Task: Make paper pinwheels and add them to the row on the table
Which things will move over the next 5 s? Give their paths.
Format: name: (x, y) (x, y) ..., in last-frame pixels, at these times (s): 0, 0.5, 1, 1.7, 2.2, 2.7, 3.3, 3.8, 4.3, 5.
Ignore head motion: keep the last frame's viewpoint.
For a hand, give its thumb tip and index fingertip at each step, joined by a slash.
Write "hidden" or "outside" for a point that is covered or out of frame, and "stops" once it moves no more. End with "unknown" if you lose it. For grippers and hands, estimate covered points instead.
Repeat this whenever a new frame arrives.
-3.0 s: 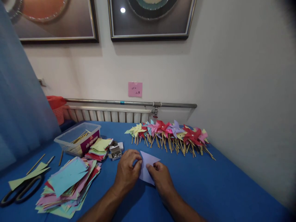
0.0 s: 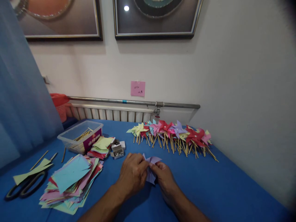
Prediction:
lavender paper pinwheel: (151, 167) (149, 167) (148, 166) (145, 168) (144, 170) (145, 170) (147, 165) (149, 164) (149, 165) (151, 162)
left hand: (144, 165)/(147, 169) (139, 156)/(140, 156) (150, 166)/(145, 161) (145, 166)/(144, 160) (144, 172)/(145, 165) (146, 169)/(145, 164) (141, 157)/(141, 159) (140, 158)/(143, 160) (140, 159)/(142, 162) (146, 162)/(149, 167)
right hand: (148, 162)/(149, 168) (149, 162)/(150, 166) (148, 162)/(148, 166) (146, 164)/(145, 165) (147, 171)/(145, 162) (147, 170)/(145, 161) (149, 164)/(151, 159) stops

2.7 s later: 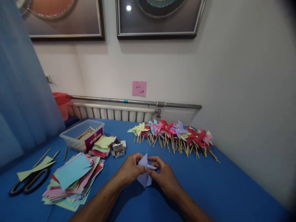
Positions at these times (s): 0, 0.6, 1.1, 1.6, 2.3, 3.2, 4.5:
lavender paper pinwheel: (146, 169) (148, 165) (150, 164) (150, 164) (152, 162) (151, 163) (150, 166)
left hand: (147, 169)/(146, 163) (143, 156)/(142, 159) (141, 157)/(144, 160) (141, 158)/(143, 161) (147, 162)/(150, 166) stops
right hand: (148, 170)/(146, 160) (150, 163)/(152, 158) stops

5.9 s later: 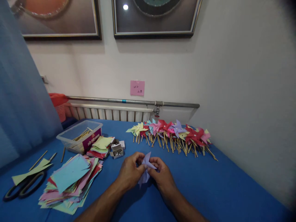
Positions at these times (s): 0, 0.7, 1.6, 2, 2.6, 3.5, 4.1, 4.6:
left hand: (144, 165)/(147, 159) (144, 165)/(147, 158) (141, 159)/(141, 155) (143, 164)/(146, 153) (146, 166)/(152, 170) (146, 165)/(146, 171) stops
right hand: (145, 167)/(147, 161) (144, 165)/(146, 162) (152, 160)/(152, 156) (154, 160)/(154, 156) (153, 161)/(154, 157) (149, 162)/(150, 159) stops

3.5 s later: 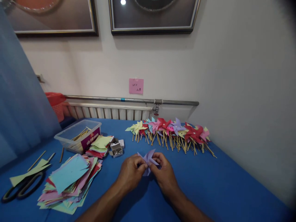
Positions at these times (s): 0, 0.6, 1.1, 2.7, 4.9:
left hand: (146, 164)/(146, 170) (144, 164)/(144, 170) (145, 165)/(146, 170) (150, 164)/(145, 157) (145, 175)/(144, 181)
right hand: (148, 161)/(149, 157) (148, 164)/(147, 159) (148, 163)/(148, 158) (150, 160)/(151, 156) (153, 158)/(154, 154)

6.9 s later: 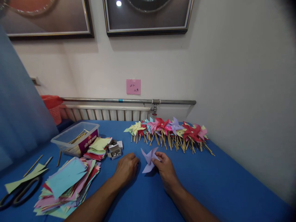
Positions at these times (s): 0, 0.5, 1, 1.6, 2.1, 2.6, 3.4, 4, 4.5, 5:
left hand: (136, 162)/(138, 165) (136, 161)/(137, 165) (135, 161)/(135, 164) (140, 162)/(141, 166) (143, 163)/(146, 164) (142, 164)/(145, 166) stops
right hand: (151, 157)/(153, 153) (151, 157)/(153, 153) (151, 158)/(152, 154) (152, 157)/(153, 153) (148, 160)/(149, 156) stops

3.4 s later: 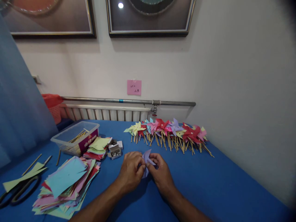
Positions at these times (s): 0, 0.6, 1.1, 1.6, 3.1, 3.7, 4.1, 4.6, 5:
lavender paper pinwheel: (147, 162) (146, 162) (146, 163) (146, 163) (146, 164) (143, 166) (142, 166) (140, 164) (144, 164)
left hand: (143, 164)/(144, 168) (143, 164)/(143, 167) (142, 164)/(143, 167) (143, 164)/(143, 167) (140, 164)/(143, 164) (141, 166)/(142, 162) (138, 168)/(142, 164) (141, 163)/(138, 158) (146, 165)/(142, 160)
right hand: (146, 161)/(147, 157) (146, 161)/(146, 156) (146, 162)/(146, 157) (146, 162)/(147, 156) (144, 164)/(146, 157) (143, 167)/(142, 158) (141, 167)/(140, 160) (148, 156)/(145, 154) (143, 163)/(146, 155)

